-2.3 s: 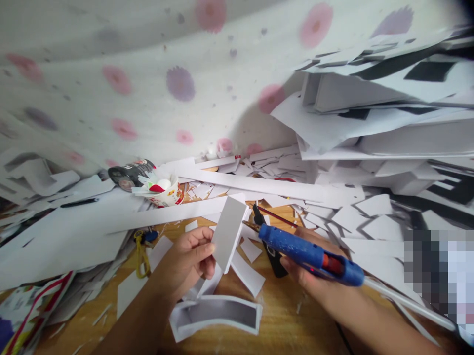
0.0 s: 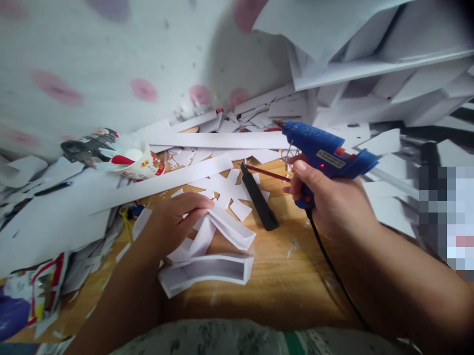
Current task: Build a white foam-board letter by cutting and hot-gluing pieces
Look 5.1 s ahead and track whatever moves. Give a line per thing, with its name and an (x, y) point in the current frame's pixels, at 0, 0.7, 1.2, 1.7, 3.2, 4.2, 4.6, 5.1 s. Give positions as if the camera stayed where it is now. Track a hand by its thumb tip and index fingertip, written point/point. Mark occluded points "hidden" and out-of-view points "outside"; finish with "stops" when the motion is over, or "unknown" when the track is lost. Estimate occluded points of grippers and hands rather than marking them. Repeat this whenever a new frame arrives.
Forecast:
blue hot glue gun: (326, 158) (318, 157) (318, 157) (293, 178) (251, 213) (253, 216) (252, 214) (253, 207)
left hand: (206, 208)/(211, 209) (209, 208)/(216, 210) (209, 207)/(217, 210) (211, 206)/(216, 210) (212, 205)/(209, 217) (211, 208)/(208, 219) (211, 206)/(209, 218) (211, 207)/(211, 215)
right hand: (293, 162)/(291, 170) (286, 168)/(287, 168) (286, 168)/(287, 169) (262, 205)/(268, 193) (253, 238)/(250, 221) (252, 237)/(251, 223) (249, 236)/(252, 223) (248, 234)/(249, 219)

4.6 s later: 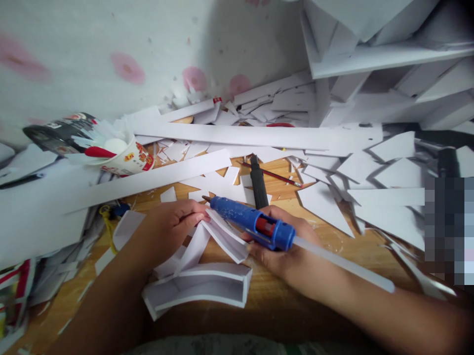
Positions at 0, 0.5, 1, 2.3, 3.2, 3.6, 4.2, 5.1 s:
blue hot glue gun: (253, 222) (255, 215) (255, 216) (281, 178) stops
short white foam-board strip: (227, 233) (228, 227) (227, 228) (244, 242) (245, 240) stops
left hand: (205, 212)/(203, 224) (205, 212)/(205, 219) (205, 213)/(207, 217) (237, 240)/(241, 247) (237, 236)/(243, 239) (237, 235)/(241, 236) (236, 234)/(239, 234) (237, 238)/(242, 239)
right hand: (250, 249)/(252, 232) (249, 248)/(250, 229) (249, 248)/(248, 235) (270, 200)/(273, 203) (269, 201)/(270, 199) stops

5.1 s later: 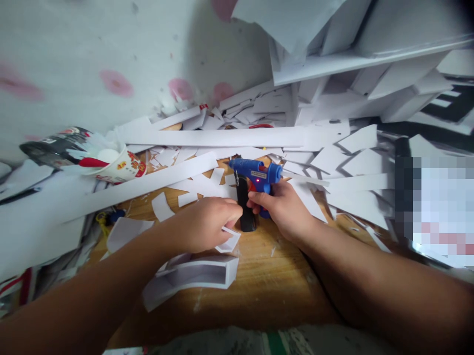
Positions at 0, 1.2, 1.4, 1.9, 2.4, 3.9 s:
blue hot glue gun: (256, 174) (246, 195) (239, 197) (240, 199) (237, 200) (236, 201)
short white foam-board strip: (229, 231) (211, 221) (210, 221) (213, 224) stops
left hand: (222, 232)/(225, 232) (199, 215)/(194, 212) (196, 210)/(191, 221) (198, 210)/(191, 226) (198, 210)/(198, 220) (199, 208)/(196, 220)
right hand: (248, 195)/(251, 194) (231, 227)/(242, 225) (225, 230)/(238, 228) (227, 229)/(236, 231) stops

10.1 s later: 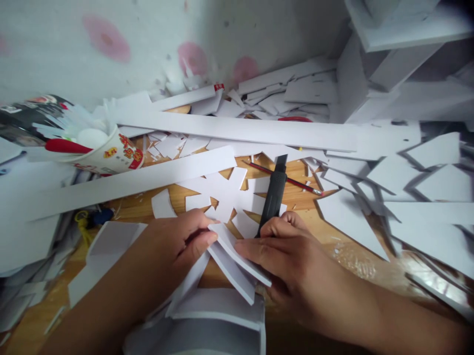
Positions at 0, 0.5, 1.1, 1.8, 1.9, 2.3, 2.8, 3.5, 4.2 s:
short white foam-board strip: (236, 252) (237, 251) (237, 253) (240, 257) stops
right hand: (261, 271)/(234, 259) (265, 275)/(240, 275) (264, 271)/(243, 274) (263, 274)/(240, 272) (258, 275)/(235, 272) (253, 275)/(233, 271) (259, 268)/(233, 263) (259, 275)/(228, 267) (262, 274)/(239, 283)

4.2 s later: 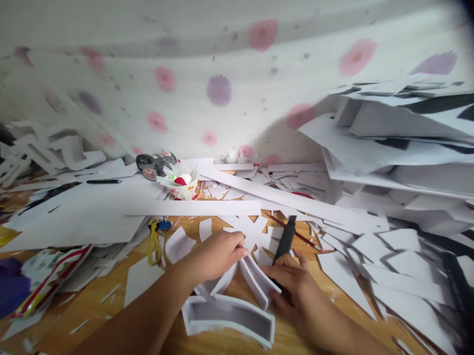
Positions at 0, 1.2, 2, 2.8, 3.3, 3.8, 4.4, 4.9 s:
right hand: (275, 294)/(259, 293) (273, 292)/(257, 291) (274, 294)/(254, 281) (273, 293)/(257, 288) (274, 294)/(253, 283) (274, 293)/(258, 292) (268, 291)/(259, 295) (271, 293)/(262, 297)

